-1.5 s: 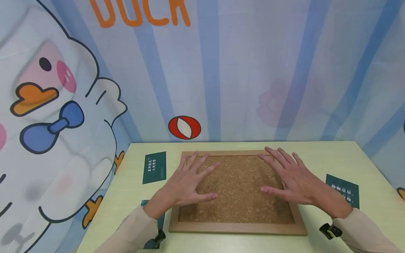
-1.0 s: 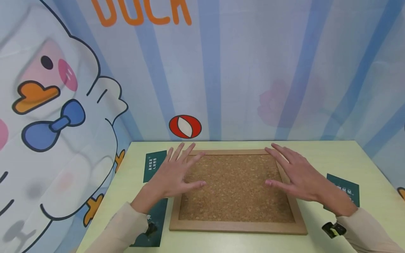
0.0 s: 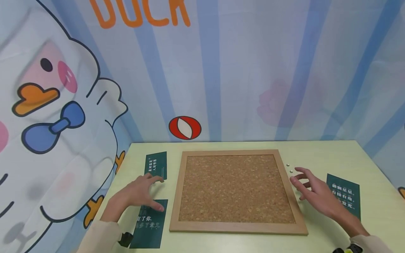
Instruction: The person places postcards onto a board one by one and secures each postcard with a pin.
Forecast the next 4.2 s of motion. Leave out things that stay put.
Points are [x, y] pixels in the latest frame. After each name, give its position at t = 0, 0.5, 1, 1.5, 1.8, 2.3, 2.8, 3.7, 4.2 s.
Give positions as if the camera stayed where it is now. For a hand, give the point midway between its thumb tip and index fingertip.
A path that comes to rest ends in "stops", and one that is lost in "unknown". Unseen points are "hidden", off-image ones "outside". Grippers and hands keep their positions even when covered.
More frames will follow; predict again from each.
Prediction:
green postcard with fading text: [149, 223] [150, 223] [150, 219] [152, 215] [151, 213] [152, 209] [155, 191] [187, 176] [195, 174]
left hand: [167, 189] [165, 198] [162, 200] [166, 197] [164, 199] [164, 194] [166, 178] [195, 164] [202, 162]
right hand: [284, 169] [283, 179] [283, 184] stops

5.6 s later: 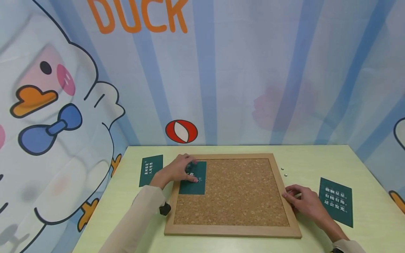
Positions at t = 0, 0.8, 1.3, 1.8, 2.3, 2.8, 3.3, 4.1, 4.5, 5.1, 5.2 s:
small silver pin: hidden hidden hidden [297, 188] [297, 189] [298, 189] [292, 180] [263, 162] [235, 154] [210, 154] [209, 155]
right hand: [277, 187] [276, 187] [277, 186] [286, 182] [288, 185] [289, 185] [283, 177] [256, 161] [231, 154] [208, 153] [207, 155]

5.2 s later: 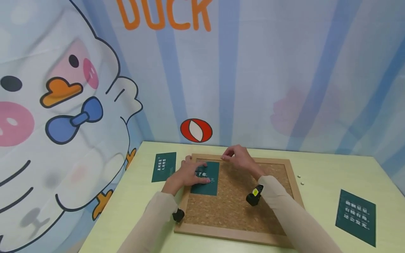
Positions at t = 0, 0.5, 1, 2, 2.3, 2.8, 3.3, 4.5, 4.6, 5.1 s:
small silver pin: [222, 157] [216, 163] stops

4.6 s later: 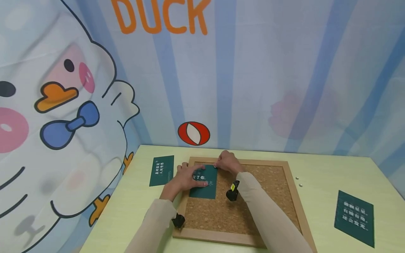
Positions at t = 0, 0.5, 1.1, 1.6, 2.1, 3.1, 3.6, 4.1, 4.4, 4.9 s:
right hand: [215, 163] [216, 163] [214, 162] [215, 163] [215, 163] [242, 162] [311, 180] [352, 209] [346, 211] [347, 208]

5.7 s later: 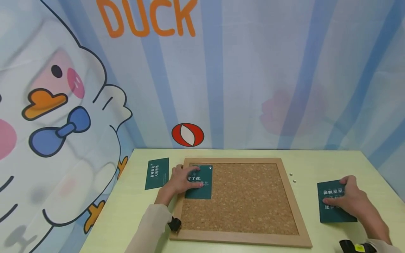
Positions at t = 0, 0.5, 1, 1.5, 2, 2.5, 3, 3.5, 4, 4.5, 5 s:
green postcard with three lines of text: [337, 201] [305, 182] [264, 176] [240, 179] [231, 181] stops
left hand: [201, 172] [201, 173] [201, 172] [201, 172] [201, 173] [201, 173] [201, 173] [201, 173] [201, 172] [201, 171] [207, 160]
right hand: [322, 187] [295, 169] [257, 163] [235, 166] [226, 169] stops

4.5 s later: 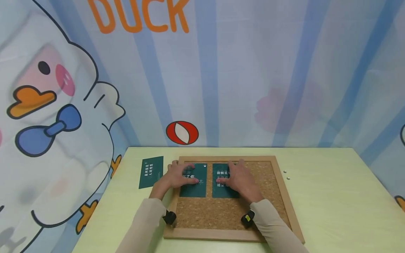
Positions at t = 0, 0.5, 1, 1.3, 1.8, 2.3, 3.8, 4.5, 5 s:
small silver pin: [288, 179] [288, 179] [288, 179] [288, 179] [288, 179] [288, 179] [289, 179] [280, 166] [254, 159]
left hand: [196, 170] [202, 158] [211, 158] [211, 160] unknown
right hand: [221, 168] [221, 167] [221, 167] [221, 168] [221, 167] [238, 158] [283, 175] [276, 162] [250, 158]

